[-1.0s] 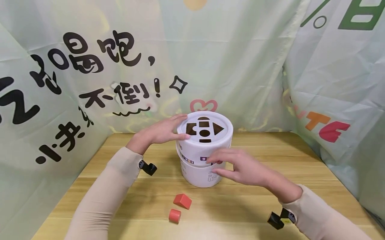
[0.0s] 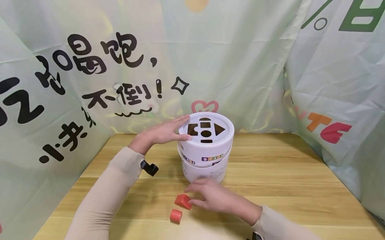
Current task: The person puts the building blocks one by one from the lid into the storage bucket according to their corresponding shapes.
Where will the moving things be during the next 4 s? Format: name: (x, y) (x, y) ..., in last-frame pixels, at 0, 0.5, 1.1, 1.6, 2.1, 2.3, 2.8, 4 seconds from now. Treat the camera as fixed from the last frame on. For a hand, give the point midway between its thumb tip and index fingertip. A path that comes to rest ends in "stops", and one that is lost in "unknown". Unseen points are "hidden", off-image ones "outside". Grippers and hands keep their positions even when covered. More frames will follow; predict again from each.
red triangular block: (183, 201) (182, 201) (185, 201) (191, 198) (196, 194) (198, 191) (204, 178) (217, 130)
right hand: (189, 199) (183, 205) (186, 204) (193, 200) (197, 195) (198, 192) (205, 178) (219, 133)

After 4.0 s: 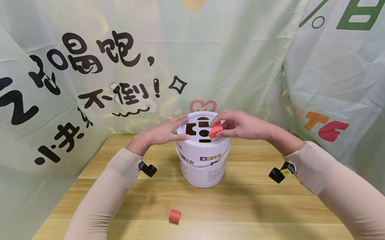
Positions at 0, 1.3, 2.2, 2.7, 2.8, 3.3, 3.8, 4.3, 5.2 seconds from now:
red cylinder block: (174, 216) (174, 216) (174, 216) (174, 216) (174, 216) (174, 216) (177, 215) (185, 207) (193, 179)
right hand: (218, 133) (221, 128) (213, 151) (198, 187) (194, 193) (180, 215) (176, 221) (186, 212) (194, 185)

